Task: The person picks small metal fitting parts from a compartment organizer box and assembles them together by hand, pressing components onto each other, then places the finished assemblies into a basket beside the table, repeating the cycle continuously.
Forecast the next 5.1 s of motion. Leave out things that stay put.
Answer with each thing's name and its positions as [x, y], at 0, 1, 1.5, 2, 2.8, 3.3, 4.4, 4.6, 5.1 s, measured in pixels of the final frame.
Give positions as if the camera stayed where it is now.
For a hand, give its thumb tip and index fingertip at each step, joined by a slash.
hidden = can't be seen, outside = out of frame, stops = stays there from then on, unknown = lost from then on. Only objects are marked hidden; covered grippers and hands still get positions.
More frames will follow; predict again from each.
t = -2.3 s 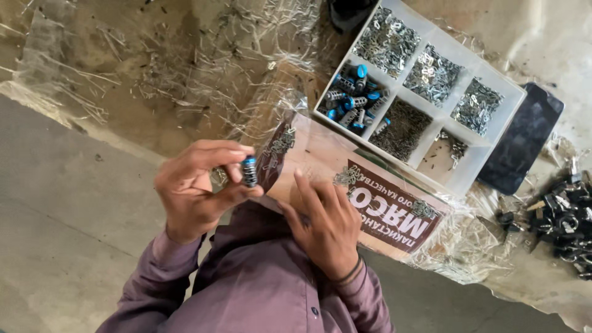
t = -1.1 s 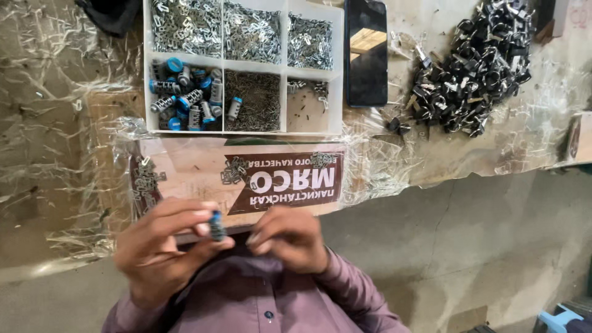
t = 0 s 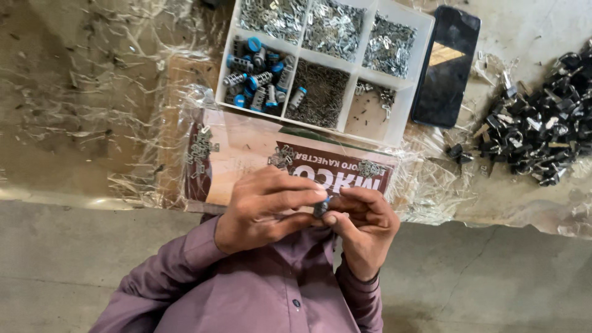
blue-capped lock cylinder: [322, 206] [223, 181] [178, 163] [266, 198] [309, 207] [314, 207] [333, 221] [330, 221] [334, 225]
left hand: [314, 223]/[319, 195] [230, 194]/[210, 166] [199, 178]/[158, 152] [265, 207]/[258, 181] [303, 220]/[304, 197] [313, 221]/[310, 192] [328, 236]/[331, 208] [324, 236]/[328, 207] [327, 238]/[334, 210]
right hand: [334, 211]/[347, 193] [264, 228]/[254, 212] [208, 178]/[198, 164] [296, 207]/[296, 204] [308, 222]/[316, 210] [326, 209]/[361, 187] [346, 230]/[358, 225] [337, 230]/[344, 225] [340, 230]/[347, 225]

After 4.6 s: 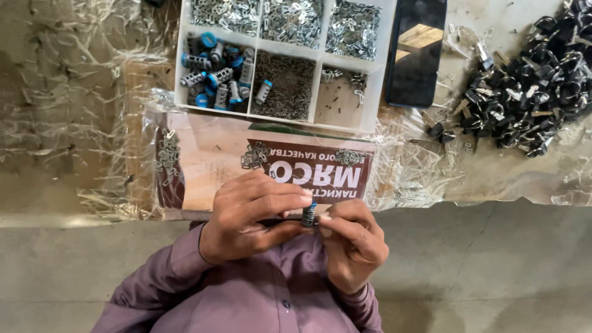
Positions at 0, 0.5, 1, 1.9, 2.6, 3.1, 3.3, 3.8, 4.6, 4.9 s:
blue-capped lock cylinder: [309, 214] [313, 217] [314, 214] [309, 188] [308, 196] [290, 186] [279, 203] hidden hidden hidden
black-headed keys on a ring: [439, 133] [439, 133] [439, 133] [441, 162] [322, 195] [315, 187] [306, 213] hidden hidden hidden
black-headed keys on a ring: hidden hidden hidden hidden hidden hidden hidden hidden [512, 95] [456, 145]
left hand: [304, 230]/[304, 200] [309, 232]/[311, 202] [309, 231]/[311, 200] [302, 192]/[312, 178] [302, 196]/[309, 183] [283, 194]/[286, 175] [265, 197]/[256, 184] [235, 168]/[231, 154] [260, 153]/[256, 143] [278, 161]/[273, 145]
right hand: [321, 222]/[325, 216] [325, 222]/[329, 217] [336, 218]/[345, 195] [442, 165]/[453, 162] [329, 197]/[330, 181] [308, 189]/[311, 173] [307, 212]/[304, 201] [430, 85]/[441, 46] [519, 70]/[521, 63] [481, 137]/[472, 132]

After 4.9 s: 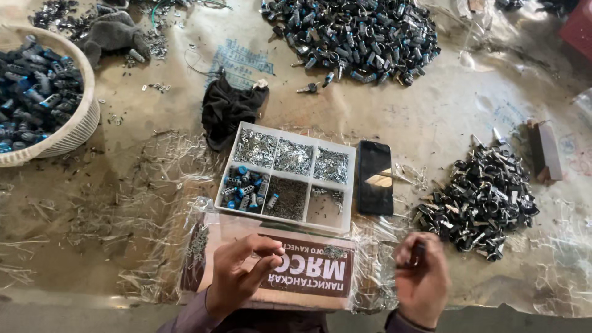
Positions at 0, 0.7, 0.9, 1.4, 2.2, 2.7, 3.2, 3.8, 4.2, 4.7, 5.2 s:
black-headed keys on a ring: [416, 252] [390, 252] [390, 252] [394, 254] [401, 243] stops
blue-capped lock cylinder: hidden hidden hidden hidden hidden hidden [257, 187] [279, 241] [304, 238] [300, 229] [283, 185]
left hand: [278, 257]/[275, 245] [287, 269]/[291, 255] [327, 322]/[338, 303] outside [261, 194]/[263, 174] [263, 195]/[265, 179] [262, 194]/[260, 186] [280, 266]/[289, 252] [291, 261]/[299, 246] [295, 243]/[301, 216] [279, 199]/[285, 172]
right hand: [432, 245]/[424, 241] [387, 248]/[393, 237] [388, 247]/[393, 236] [389, 246]/[394, 237] [381, 243]/[386, 237] outside outside [290, 252]/[289, 242] [306, 249]/[312, 241] [300, 235]/[307, 224] [292, 192]/[298, 191]

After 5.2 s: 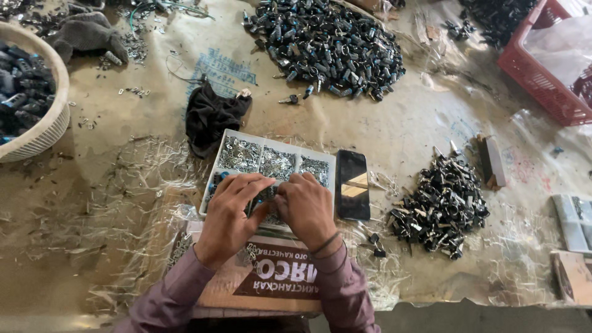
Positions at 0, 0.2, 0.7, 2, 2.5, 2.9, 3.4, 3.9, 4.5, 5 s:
left hand: [265, 206]/[271, 180] [264, 203]/[268, 176] [264, 204]/[265, 178] [264, 205]/[265, 180] [261, 204]/[261, 180] [264, 203]/[261, 182] [263, 202]/[259, 182] [264, 204]/[263, 184] stops
right hand: [276, 200]/[281, 198] [276, 203]/[280, 198] [271, 201]/[272, 191] [271, 207]/[273, 200] [272, 189]/[275, 185] [276, 204]/[281, 202] [279, 195]/[281, 201] [275, 198]/[275, 199] stops

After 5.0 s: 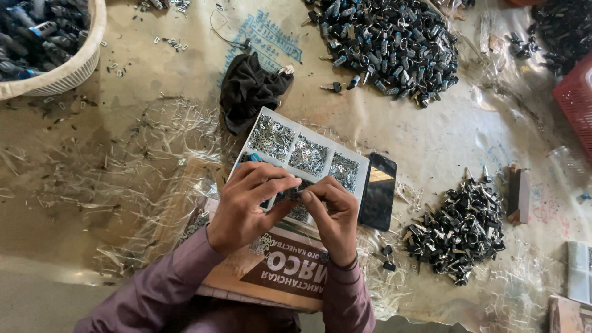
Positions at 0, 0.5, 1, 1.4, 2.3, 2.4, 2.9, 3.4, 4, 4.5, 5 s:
right hand: [304, 194]/[302, 197] [300, 198]/[301, 192] [303, 195]/[303, 194] [306, 195]/[304, 199] [304, 187]/[306, 183] [306, 185]/[308, 179] [303, 196]/[312, 191] [307, 194]/[308, 193] [302, 195]/[303, 194] stops

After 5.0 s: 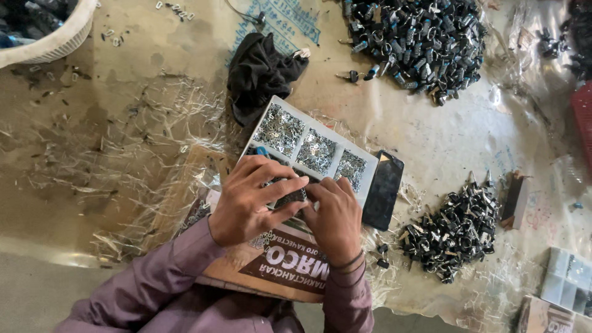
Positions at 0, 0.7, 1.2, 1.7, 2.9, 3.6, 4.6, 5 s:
blue-capped lock cylinder: [303, 193] [304, 192] [300, 190] [301, 190] [302, 192] [301, 194] [301, 256] [204, 250]
left hand: [302, 205]/[302, 180] [301, 204]/[303, 180] [300, 201]/[301, 176] [300, 200]/[302, 177] [299, 201]/[302, 180] [298, 203]/[304, 184] [297, 269]/[310, 244] [210, 262]/[196, 231]
right hand: [306, 202]/[307, 192] [298, 206]/[304, 195] [298, 197]/[302, 186] [305, 197]/[309, 194] [306, 198]/[308, 198] [301, 200]/[305, 199] [313, 266]/[311, 240] [256, 279]/[269, 268]

